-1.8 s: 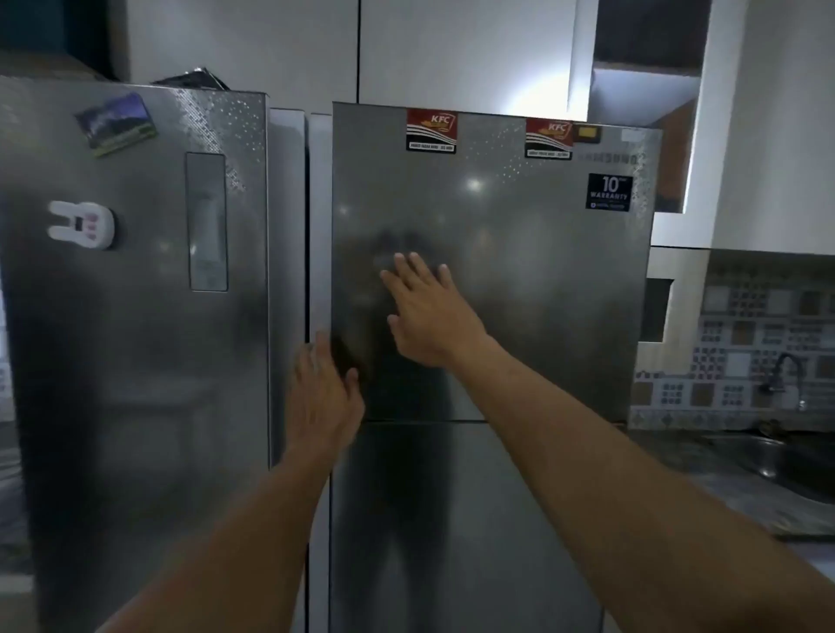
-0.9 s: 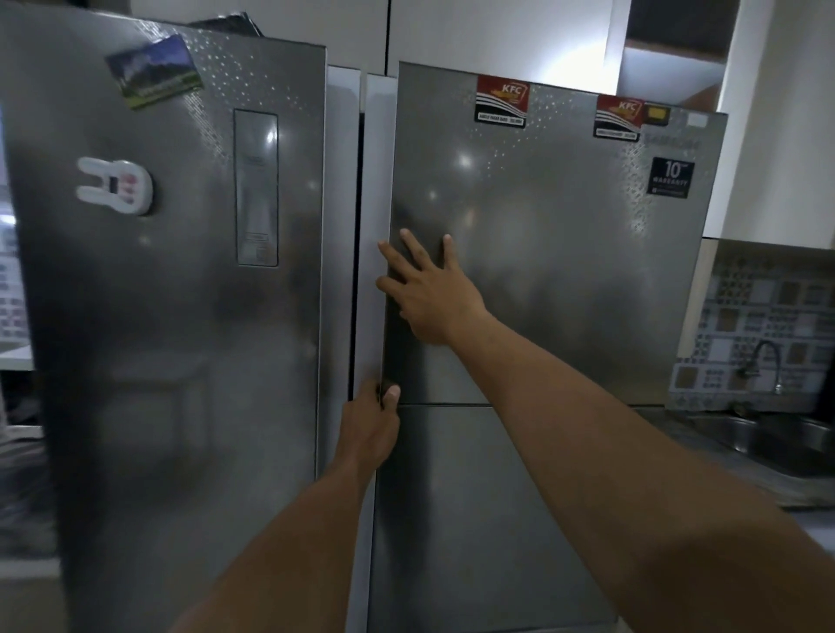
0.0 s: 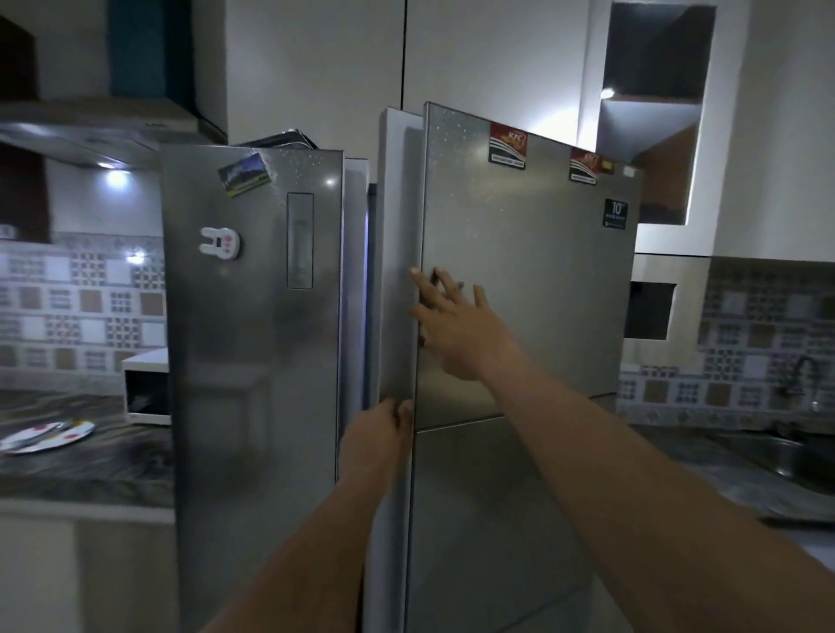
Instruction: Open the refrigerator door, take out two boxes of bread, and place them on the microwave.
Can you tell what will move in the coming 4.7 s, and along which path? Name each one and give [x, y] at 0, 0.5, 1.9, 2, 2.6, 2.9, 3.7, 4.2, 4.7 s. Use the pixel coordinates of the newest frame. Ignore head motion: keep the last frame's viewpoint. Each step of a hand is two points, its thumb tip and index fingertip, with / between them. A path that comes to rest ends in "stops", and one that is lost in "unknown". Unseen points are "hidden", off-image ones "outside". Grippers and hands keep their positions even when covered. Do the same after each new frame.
steel refrigerator door with KFC stickers: [509, 418] [549, 482] [688, 593] [710, 593] [779, 551] [769, 538] [780, 528] [798, 519] [810, 513]
left hand: [406, 400]/[399, 426] [471, 412]/[440, 380] [692, 478]/[681, 448] [720, 481]/[698, 443] [774, 467]/[732, 404] [795, 471]/[758, 400] outside/[809, 400] outside/[833, 399] outside/[828, 400]
right hand: [431, 335]/[410, 300] [489, 335]/[501, 269] [823, 517]/outside outside outside outside outside outside outside

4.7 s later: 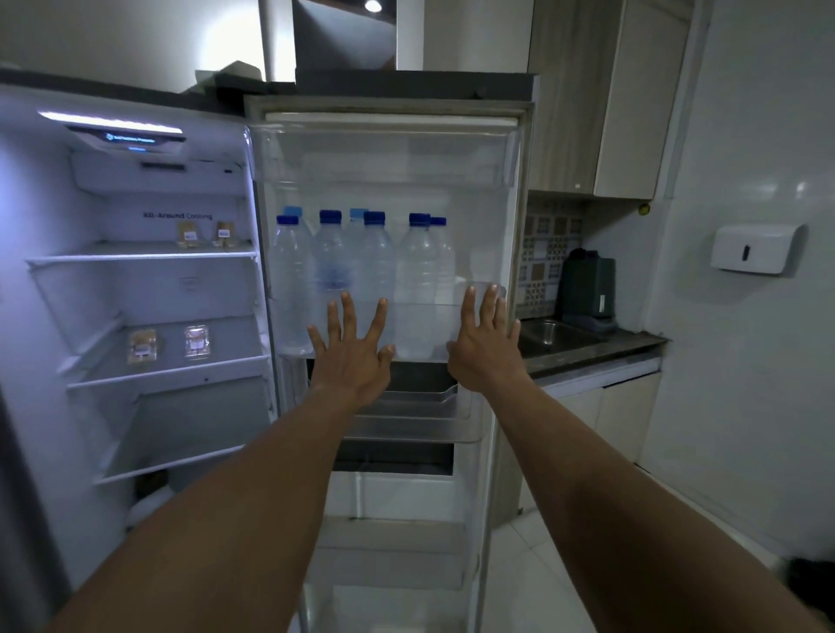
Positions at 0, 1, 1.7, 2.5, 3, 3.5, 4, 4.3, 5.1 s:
steel refrigerator door with KFC stickers: [389, 385] [420, 380] stops
clear plastic box of bread: [142, 346] [142, 346] [142, 346] [142, 346] [143, 342] [145, 342] [144, 340] [136, 330] [62, 315]
clear plastic box of bread: [197, 341] [197, 341] [197, 341] [197, 341] [196, 338] [197, 337] [200, 335] [198, 324] [157, 303]
left hand: [391, 341]/[377, 296] [170, 335]/[157, 291] [119, 329]/[108, 300] [148, 340]/[119, 321] [163, 350]/[116, 338] [163, 356]/[128, 347] [164, 352]/[128, 344] [158, 341]/[121, 334] [99, 335]/[38, 323]
right hand: [447, 345]/[476, 286] [229, 316]/[241, 263] [169, 321]/[184, 288] [180, 334]/[207, 320] [170, 351]/[211, 333] [176, 353]/[212, 336] [179, 351]/[213, 335] [175, 340]/[212, 325] [128, 329]/[177, 307]

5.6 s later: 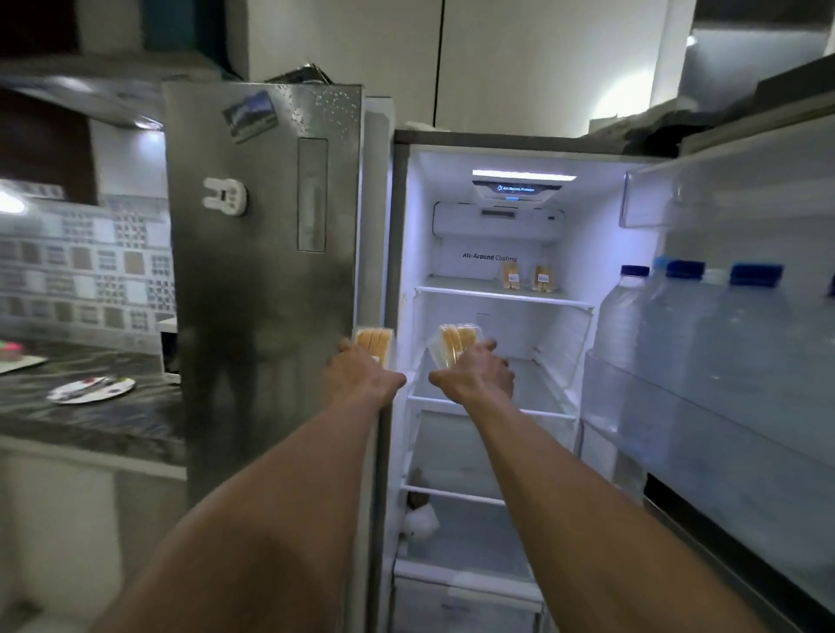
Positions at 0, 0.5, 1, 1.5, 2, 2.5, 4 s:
clear plastic box of bread: [373, 347] [203, 352] outside outside outside outside [197, 301]
clear plastic box of bread: [455, 346] [325, 340] [136, 352] [26, 336] outside [64, 306] [227, 306]
left hand: [404, 378]/[351, 350] [250, 383]/[165, 354] [24, 407]/outside outside outside outside [205, 315]/[195, 308]
right hand: [431, 374]/[481, 354] [294, 377]/[361, 344] [93, 393]/[177, 355] outside/[74, 330] outside/[6, 322] [41, 326]/[85, 312] [213, 314]/[233, 310]

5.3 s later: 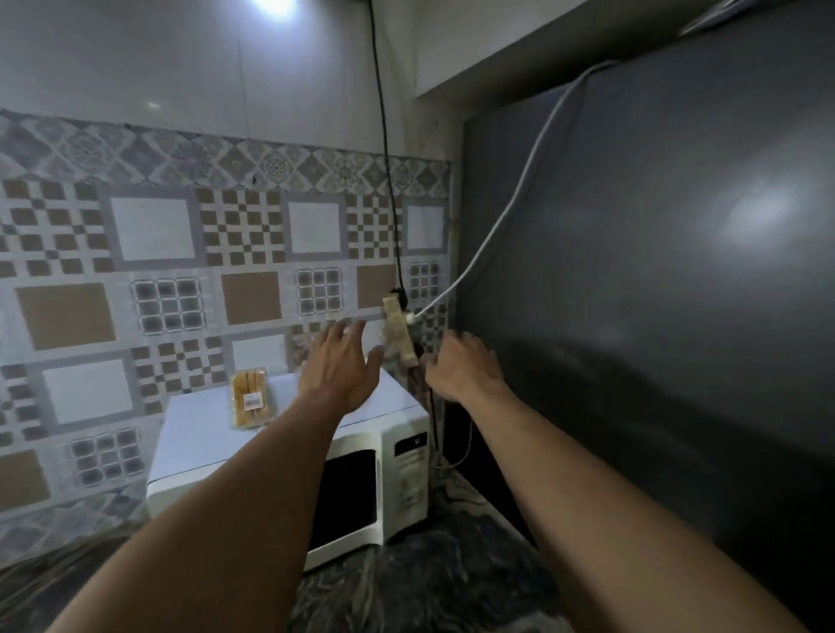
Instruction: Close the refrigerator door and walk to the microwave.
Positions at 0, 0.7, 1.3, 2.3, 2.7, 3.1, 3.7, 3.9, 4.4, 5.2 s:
left hand: [378, 343]/[359, 320] [787, 402]/[759, 352] unknown
right hand: [429, 356]/[446, 342] outside unknown

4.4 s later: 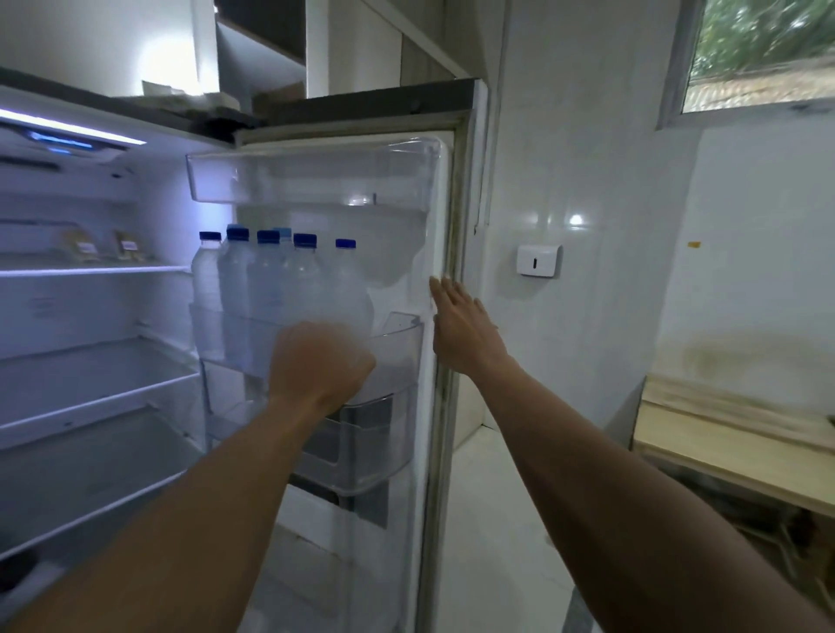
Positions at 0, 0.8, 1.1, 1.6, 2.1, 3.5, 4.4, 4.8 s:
steel refrigerator door with KFC stickers: [342, 411] [328, 420] [310, 427] [269, 399] [233, 389] [157, 336] [188, 333] [188, 333]
left hand: [365, 348]/[339, 360] [273, 353]/[270, 366] [219, 381]/[227, 366] [293, 307]/[248, 246] [174, 306]/[119, 236] [60, 298]/[4, 250] outside outside
right hand: [444, 321]/[439, 274] [416, 272]/[420, 237] [398, 274]/[385, 237] [314, 299]/[307, 233] [214, 321]/[204, 264] [107, 295]/[137, 251] [16, 305]/[19, 257] outside

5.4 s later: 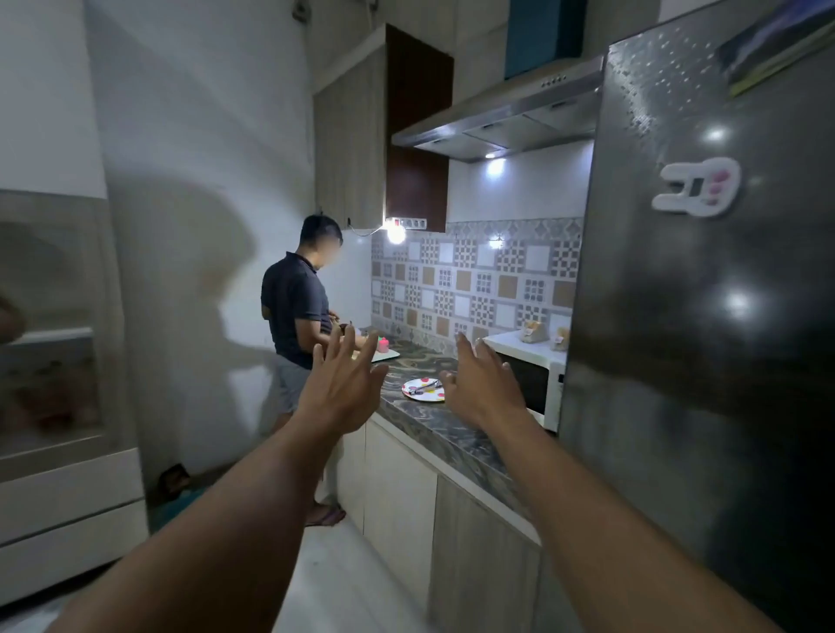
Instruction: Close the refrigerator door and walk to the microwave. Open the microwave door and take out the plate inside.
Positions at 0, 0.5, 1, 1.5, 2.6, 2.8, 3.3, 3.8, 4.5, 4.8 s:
white microwave door with dark window: [524, 384] [524, 384] [524, 384] [524, 384] [508, 367] stops
left hand: [382, 363]/[374, 331] [388, 326]/[381, 306] [433, 308]/[430, 292] [488, 312]/[492, 300] [552, 383]/[544, 387] [551, 382]/[540, 386] [550, 383]/[540, 389] stops
right hand: [446, 374]/[462, 332] [422, 336]/[434, 312] [460, 317]/[471, 298] [514, 326]/[528, 314] [565, 365]/[573, 359] stops

